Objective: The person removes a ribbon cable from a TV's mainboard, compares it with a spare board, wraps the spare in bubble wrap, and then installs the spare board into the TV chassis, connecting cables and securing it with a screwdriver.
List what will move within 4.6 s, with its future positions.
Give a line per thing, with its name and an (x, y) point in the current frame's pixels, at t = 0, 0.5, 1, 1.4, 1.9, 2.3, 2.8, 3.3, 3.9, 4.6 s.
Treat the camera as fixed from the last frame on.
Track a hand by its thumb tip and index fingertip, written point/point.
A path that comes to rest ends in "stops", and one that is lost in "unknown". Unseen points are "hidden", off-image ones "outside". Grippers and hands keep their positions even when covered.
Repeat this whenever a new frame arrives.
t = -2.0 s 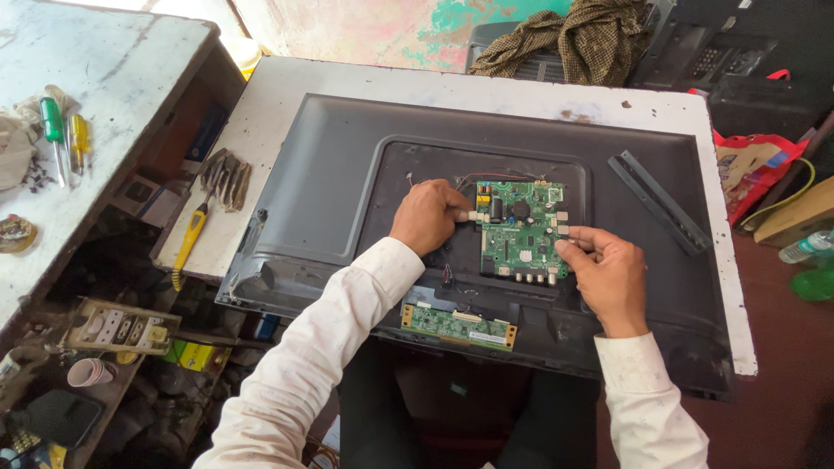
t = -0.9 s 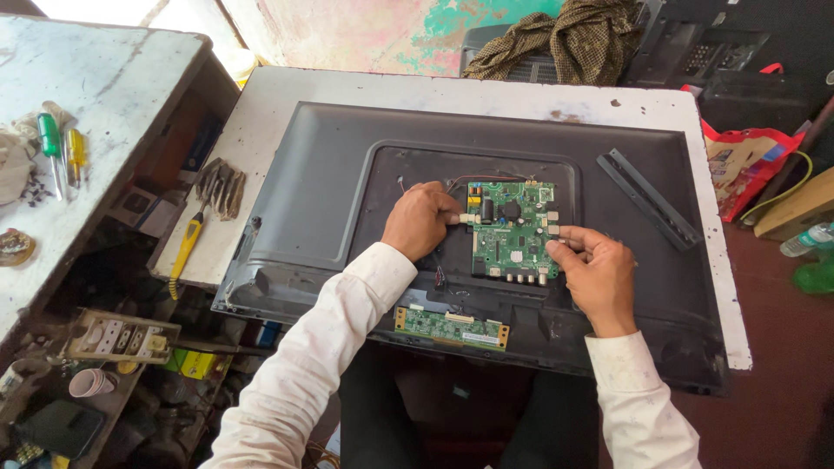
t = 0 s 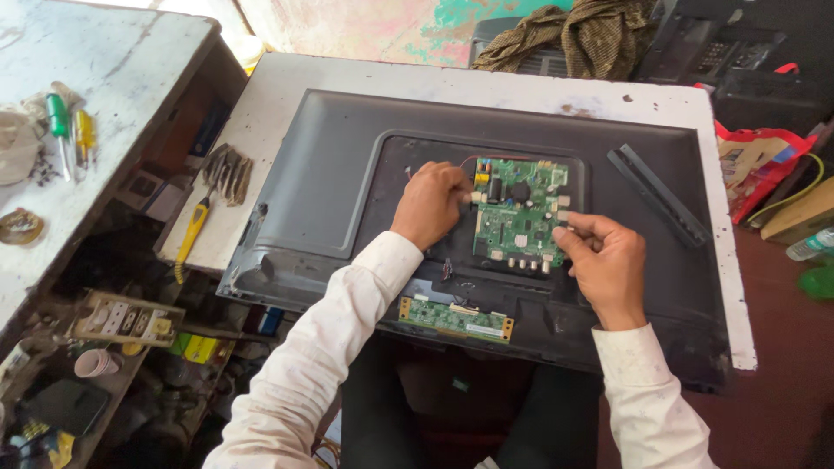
green TV mainboard: (519, 212) (499, 224) (505, 224) (511, 226) (511, 235) (510, 236) (510, 233) (512, 220) (511, 206) (503, 187)
left hand: (458, 194)/(464, 192) (445, 204)/(447, 202) (447, 208)/(450, 205) (455, 209)/(459, 206) (459, 220)/(459, 216) (458, 221)/(457, 218) (458, 223)/(458, 218) (462, 212)/(461, 206) (459, 197)/(458, 191) (451, 186)/(449, 177)
right hand: (557, 231)/(564, 218) (533, 245)/(542, 232) (540, 243)/(548, 229) (546, 247)/(555, 232) (546, 257)/(558, 244) (546, 258)/(558, 243) (546, 260)/(558, 244) (548, 247)/(560, 234) (547, 231)/(556, 220) (543, 205)/(551, 188)

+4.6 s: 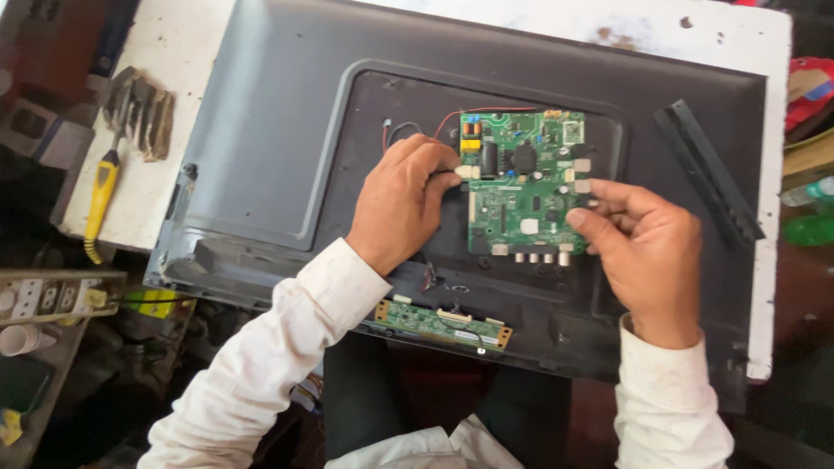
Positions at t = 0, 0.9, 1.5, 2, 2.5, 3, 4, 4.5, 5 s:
green TV mainboard: (524, 182) (528, 216) (525, 221) (525, 210) (525, 204) (525, 205) (524, 207) (525, 211) (523, 225)
left hand: (451, 177)/(450, 166) (461, 201)/(463, 195) (461, 209)/(460, 202) (459, 196)/(458, 188) (458, 187)/(459, 181) (458, 186)/(456, 182) (455, 194)/(456, 185) (457, 199)/(455, 188) (453, 210)/(453, 201)
right hand: (575, 210)/(587, 184) (565, 255)/(583, 233) (564, 264)/(581, 242) (566, 256)/(585, 235) (568, 252)/(583, 231) (568, 250)/(585, 228) (566, 249)/(582, 229) (567, 250)/(580, 235) (570, 254)/(582, 239)

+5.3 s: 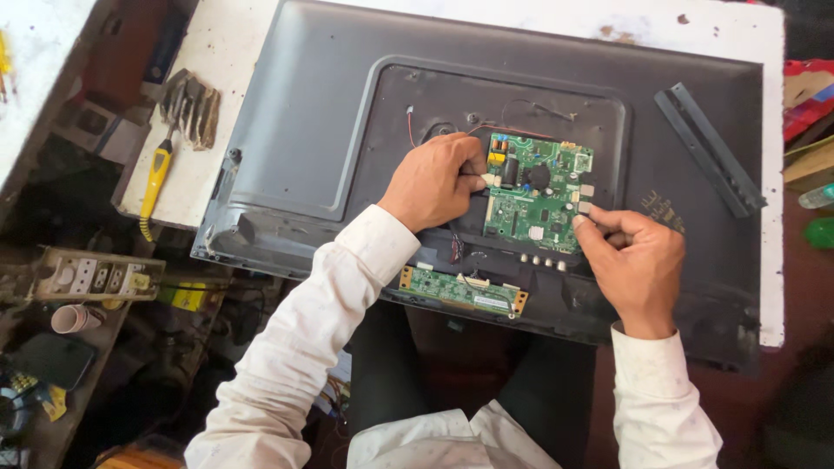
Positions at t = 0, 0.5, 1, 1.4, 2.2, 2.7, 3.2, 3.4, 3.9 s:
green TV mainboard: (537, 194) (535, 196) (535, 185) (536, 180) (531, 172) (544, 156) (543, 167) (540, 168) (535, 156)
left hand: (475, 181)/(471, 174) (475, 183)/(471, 175) (475, 175)/(471, 166) (476, 170)/(474, 160) (471, 158)/(478, 144) (477, 151)/(486, 139) (473, 163)/(481, 150) (473, 167)/(479, 153) (392, 144)/(407, 111)
right hand: (581, 219)/(592, 209) (578, 226)/(589, 218) (578, 217)/(590, 210) (579, 214)/(589, 200) (578, 216)/(585, 200) (616, 165)/(622, 160) (598, 183)/(603, 178) (597, 184)/(603, 178) (632, 186)/(628, 189)

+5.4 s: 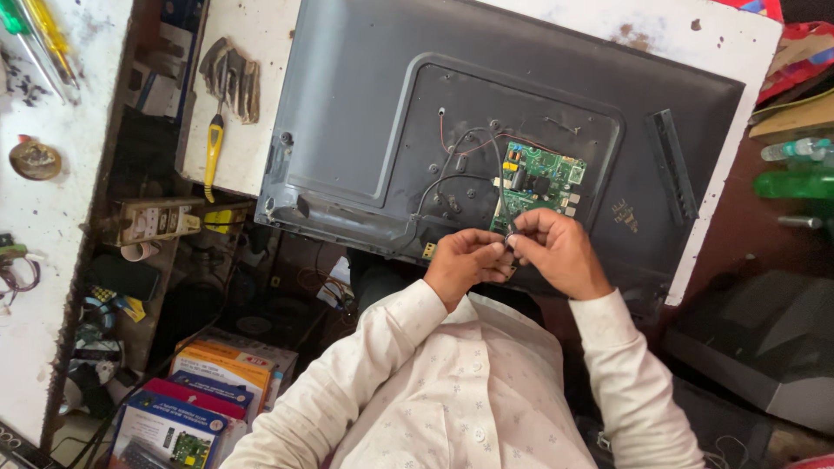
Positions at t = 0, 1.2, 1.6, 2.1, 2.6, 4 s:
thin black cable: (507, 238) (513, 209) (512, 209) (510, 211) (513, 211) (508, 216)
left hand: (497, 244)/(505, 242) (493, 215)/(490, 214) (497, 208)/(492, 208) (496, 211)/(490, 210) (497, 211)/(492, 212) (490, 208)/(489, 207)
right hand: (513, 239)/(513, 230) (525, 218)/(528, 209) (521, 219)/(524, 212) (518, 223)/(523, 212) (523, 223)/(527, 214) (520, 220)/(518, 220)

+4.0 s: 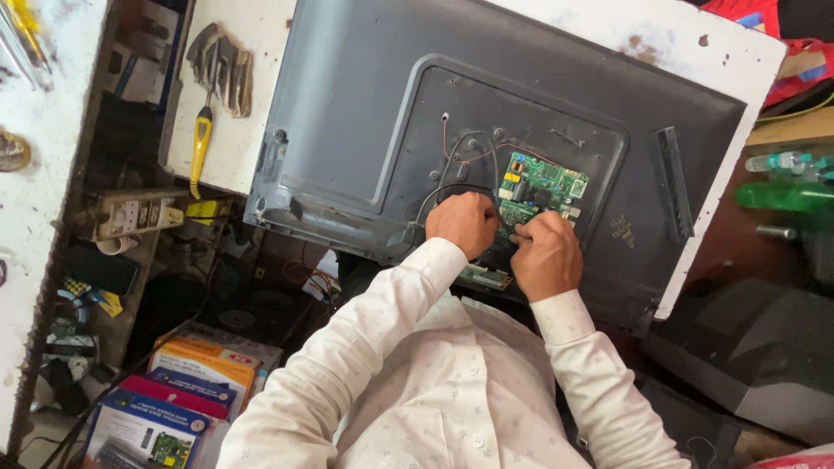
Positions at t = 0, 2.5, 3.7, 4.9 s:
green-handled screwdriver: outside outside (388, 194) (402, 160)
left hand: (491, 219)/(490, 218) outside (356, 147)/(360, 145) (334, 111)/(353, 128)
right hand: (521, 234)/(519, 234) (459, 169)/(459, 163) (409, 214)/(408, 211) (468, 182)/(485, 174)

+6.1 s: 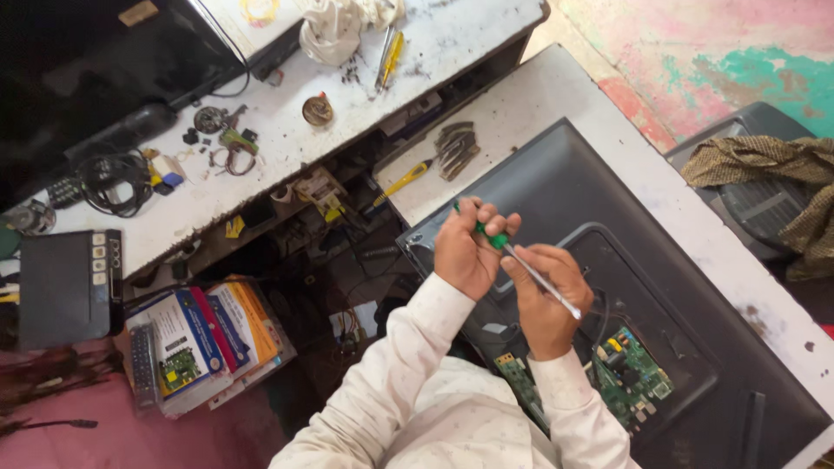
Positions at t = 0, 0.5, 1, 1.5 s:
green-handled screwdriver: (503, 245) (474, 220) (445, 191) (433, 156)
left hand: (462, 198)/(474, 207) (436, 178)/(448, 184) (440, 153)/(443, 158) (327, 32)/outside
right hand: (508, 260)/(523, 249) (516, 259)/(515, 257) (457, 223)/(458, 215) (421, 153)/(420, 171)

